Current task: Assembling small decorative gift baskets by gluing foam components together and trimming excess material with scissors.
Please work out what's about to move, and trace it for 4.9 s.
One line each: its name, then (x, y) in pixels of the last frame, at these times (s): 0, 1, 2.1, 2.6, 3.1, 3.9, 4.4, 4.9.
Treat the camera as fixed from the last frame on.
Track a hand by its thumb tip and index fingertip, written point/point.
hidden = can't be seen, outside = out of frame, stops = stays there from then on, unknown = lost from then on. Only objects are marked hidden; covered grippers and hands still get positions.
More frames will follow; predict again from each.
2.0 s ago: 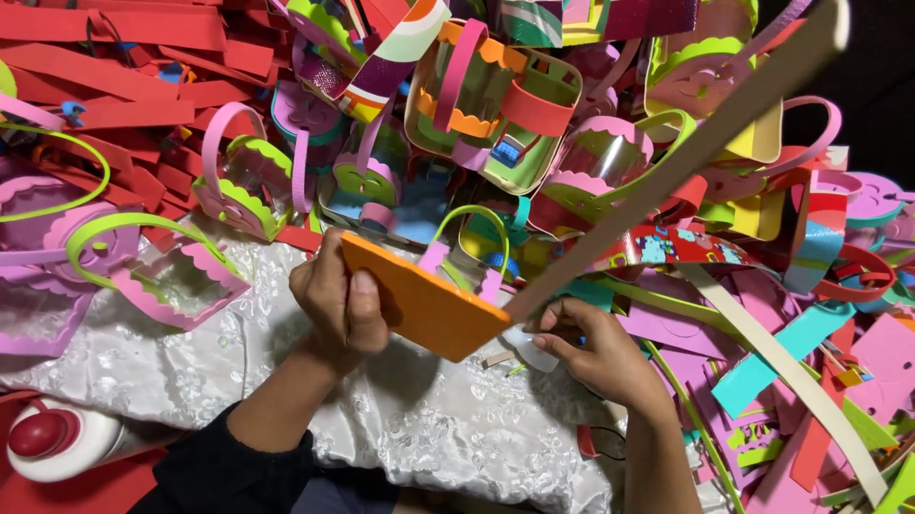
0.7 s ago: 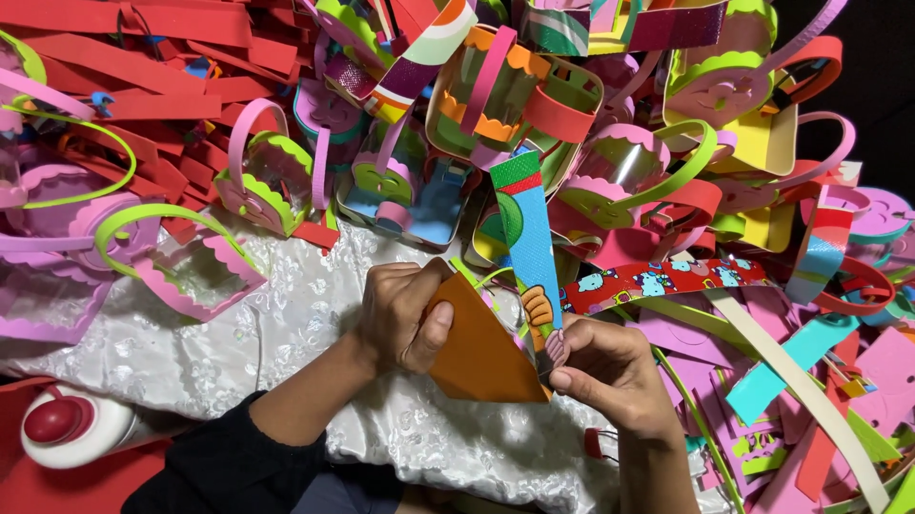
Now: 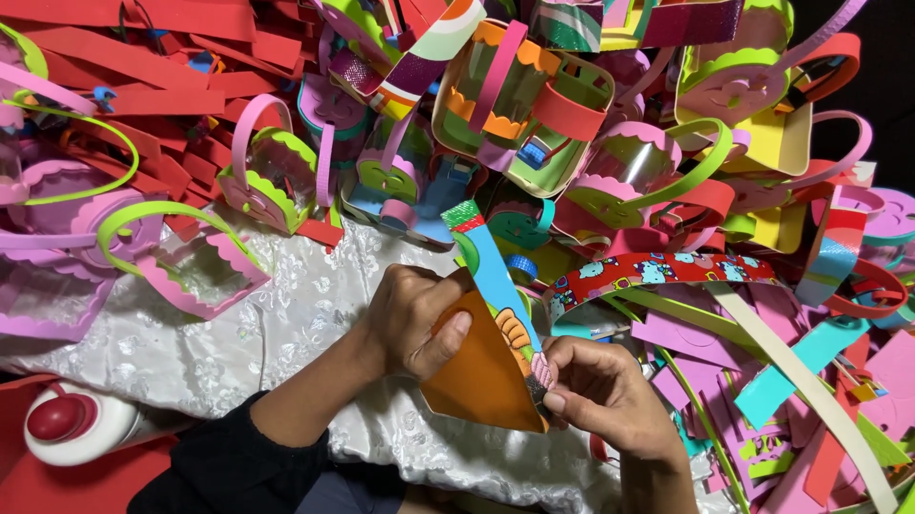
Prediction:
foam basket with orange base, green smiley face and patterned rim: (486, 364) (487, 369) (490, 383) (491, 385) stops
left hand: (466, 319)/(446, 317) (472, 326)/(456, 318) (483, 339)/(468, 328) (487, 338)/(477, 322) (485, 341)/(475, 325) (485, 344)/(470, 332) (486, 344)/(467, 334) (487, 346)/(484, 337)
right hand: (546, 396)/(548, 390) (538, 387)/(544, 386) (529, 376)/(529, 379) (534, 365)/(530, 349) (530, 356)/(525, 354) (525, 346)/(527, 354) (519, 326)/(531, 348) (507, 302)/(517, 335)

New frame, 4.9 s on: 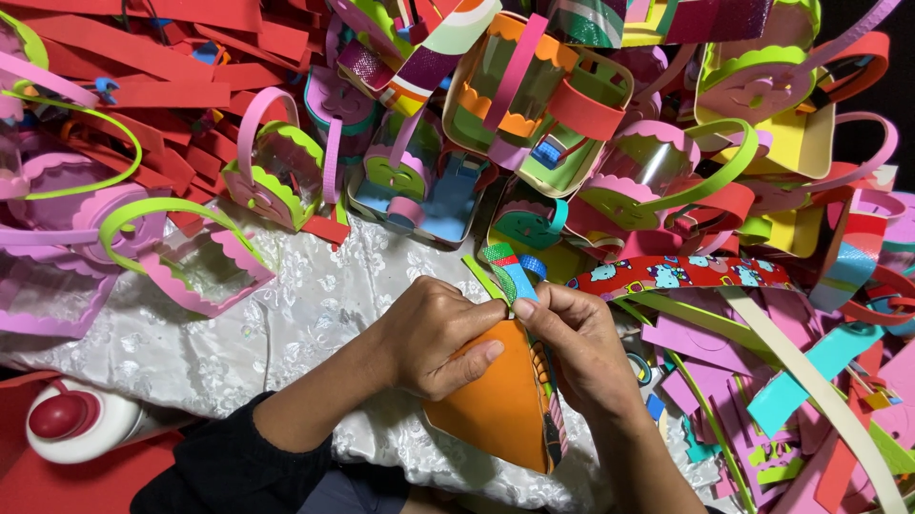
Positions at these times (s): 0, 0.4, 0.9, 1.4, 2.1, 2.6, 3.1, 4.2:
foam basket with orange base, green smiley face and patterned rim: (500, 391) (506, 357) (504, 349) (516, 325) (497, 314) (479, 314) stops
small white glue bottle: hidden hidden hidden hidden hidden (563, 355) (565, 347) (623, 308)
left hand: (494, 346)/(491, 337) (494, 311)/(479, 306) (501, 301)/(498, 273) (369, 382)/(466, 250) (429, 355)/(443, 212) (460, 372)/(476, 303) (466, 392)/(469, 316) (465, 411)/(470, 321)
right hand: (515, 301)/(524, 335) (588, 360)/(558, 338) (599, 365)/(557, 343) (599, 356)/(601, 306) (564, 315)/(553, 271) (578, 326)/(581, 322) (563, 359)/(582, 355) (649, 301)/(634, 276)

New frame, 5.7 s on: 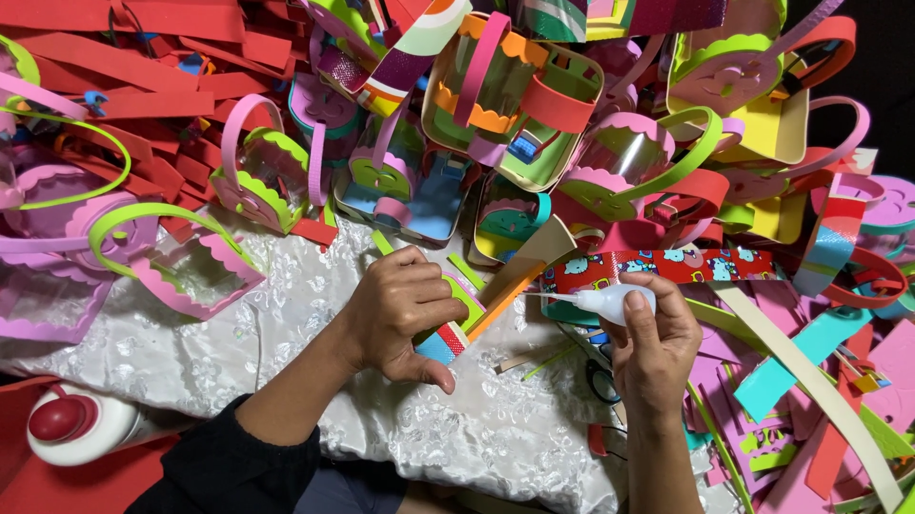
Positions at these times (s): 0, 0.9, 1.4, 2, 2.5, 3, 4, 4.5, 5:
small white glue bottle: (615, 301) (619, 299) (627, 298) (632, 297) (636, 297) (636, 297) (583, 378) (577, 375) hidden
left hand: (456, 403)/(459, 319) (456, 403)/(459, 319) (456, 403)/(459, 319) (454, 405)/(459, 320) (456, 404)/(459, 320) (454, 404)/(457, 321) (453, 407)/(466, 316) (425, 346)/(457, 322) (459, 293)/(454, 218)
right hand: (632, 293)/(622, 272) (636, 293)/(628, 274) (645, 293)/(637, 273) (651, 291)/(643, 272) (655, 290)/(650, 271) (657, 292)/(652, 277) (586, 390)/(591, 383) (577, 322)/(541, 303) (514, 377)/(508, 374)

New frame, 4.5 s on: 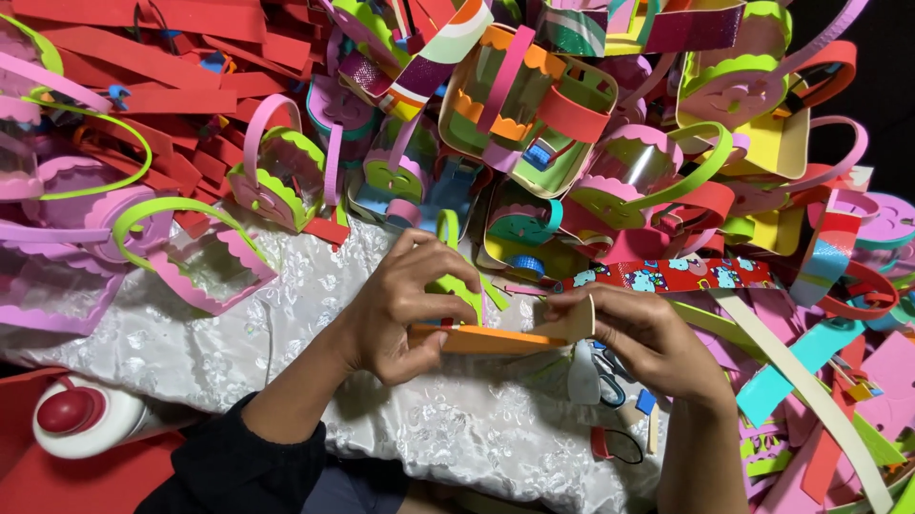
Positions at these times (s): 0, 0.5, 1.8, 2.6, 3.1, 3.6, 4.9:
foam basket with orange base, green smiley face and patterned rim: (475, 321) (468, 316) (465, 321) (464, 321) (463, 324) (471, 319) (434, 333)
left hand: (434, 346)/(465, 323) (470, 294)/(465, 220) (464, 299)/(475, 227) (467, 302)/(474, 229) (470, 304)/(474, 231) (465, 307)/(464, 234) (392, 208)/(409, 196)
right hand: (584, 324)/(548, 305) (522, 376)/(515, 374) (496, 366)/(498, 369) (487, 353)/(497, 375) (484, 339)/(503, 382) (527, 372)/(509, 336) (514, 364)/(530, 328)

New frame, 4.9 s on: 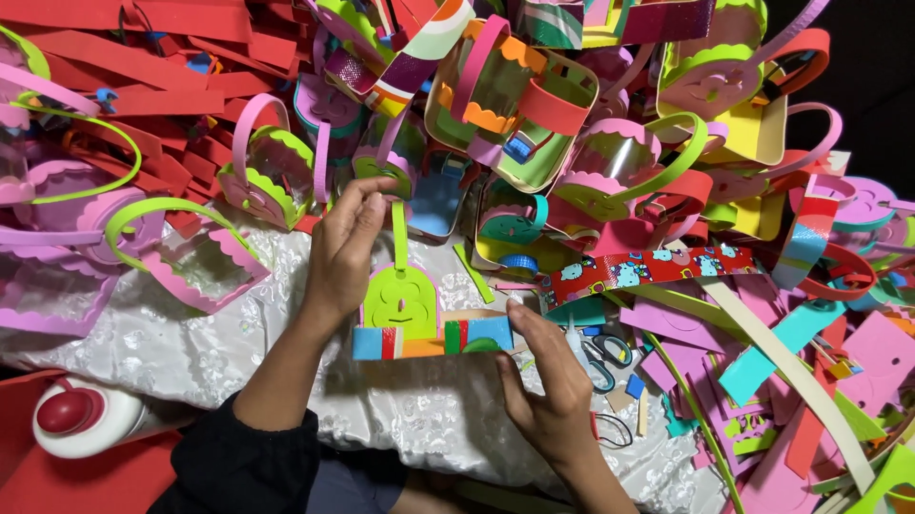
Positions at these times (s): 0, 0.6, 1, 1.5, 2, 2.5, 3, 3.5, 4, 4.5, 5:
foam basket with orange base, green smiley face and patterned rim: (422, 323) (418, 295) stops
long cream foam strip: (796, 371) (796, 371) (814, 337) (812, 371) (812, 371) (812, 371) (812, 371) (812, 371) (785, 357) (826, 305) (811, 360)
turquoise foam strip: (779, 348) (779, 348) (779, 348) (779, 348) (779, 348) (779, 348) (779, 348) (779, 348) (783, 340) (750, 360) (704, 387)
pink foam cutout sheet: (676, 317) (676, 317) (676, 317) (676, 317) (676, 317) (673, 318) (736, 295) (692, 328) stops
left hand: (378, 201)/(396, 190) (346, 183)/(371, 172) (341, 180)/(368, 170) (353, 186)/(371, 177) (358, 187)/(375, 182) (362, 191)/(380, 188) stops
right hand: (500, 352)/(514, 315) (720, 376)/(731, 339) (819, 384)/(809, 367) (652, 383)/(681, 357) (678, 353)/(690, 337) (680, 354)/(681, 332) (777, 321)/(776, 309) (716, 381)/(713, 356) (769, 383)/(770, 342) outside/(890, 397) (668, 447)/(652, 432)

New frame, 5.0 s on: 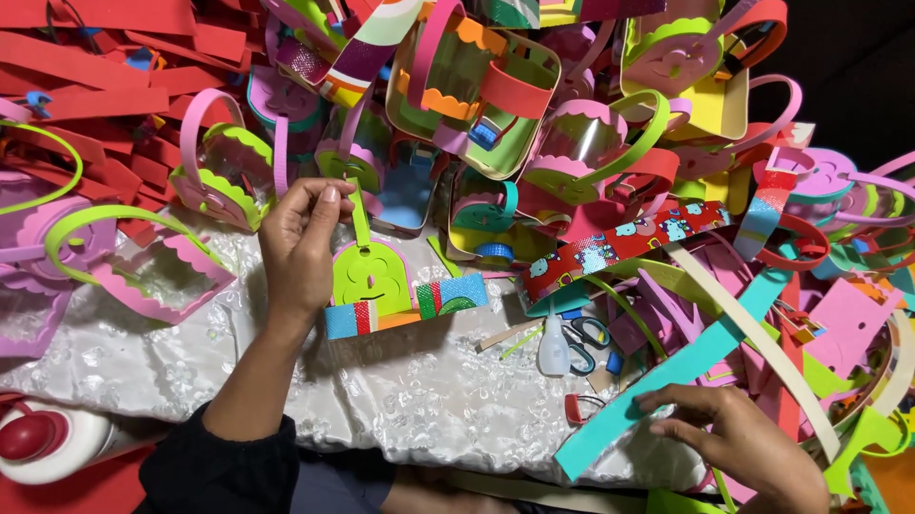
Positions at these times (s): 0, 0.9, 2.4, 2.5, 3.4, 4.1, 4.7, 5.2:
dark-handled scissors: (580, 338) (580, 338) (580, 338) (580, 338) (582, 336) (741, 385) (751, 375) (711, 421)
long cream foam strip: (769, 347) (769, 347) (813, 291) (813, 324) stops
turquoise foam strip: (679, 371) (671, 369) (645, 276) stops
wide lime green foam strip: (703, 297) (702, 289) (768, 307) stops
left hand: (331, 192)/(351, 191) (334, 191)/(353, 192) (334, 190)/(351, 194) (333, 192)/(351, 192) (272, 207)/(291, 192) (625, 390)/(616, 394) (678, 359)/(657, 377) (678, 337)/(654, 362)
right hand: (651, 426)/(635, 412) (725, 380)/(712, 307) (785, 335)/(796, 336) (738, 355)/(741, 350) (582, 352)/(589, 330) (742, 403)/(744, 387) (749, 398)/(746, 374) (697, 418)/(711, 449)

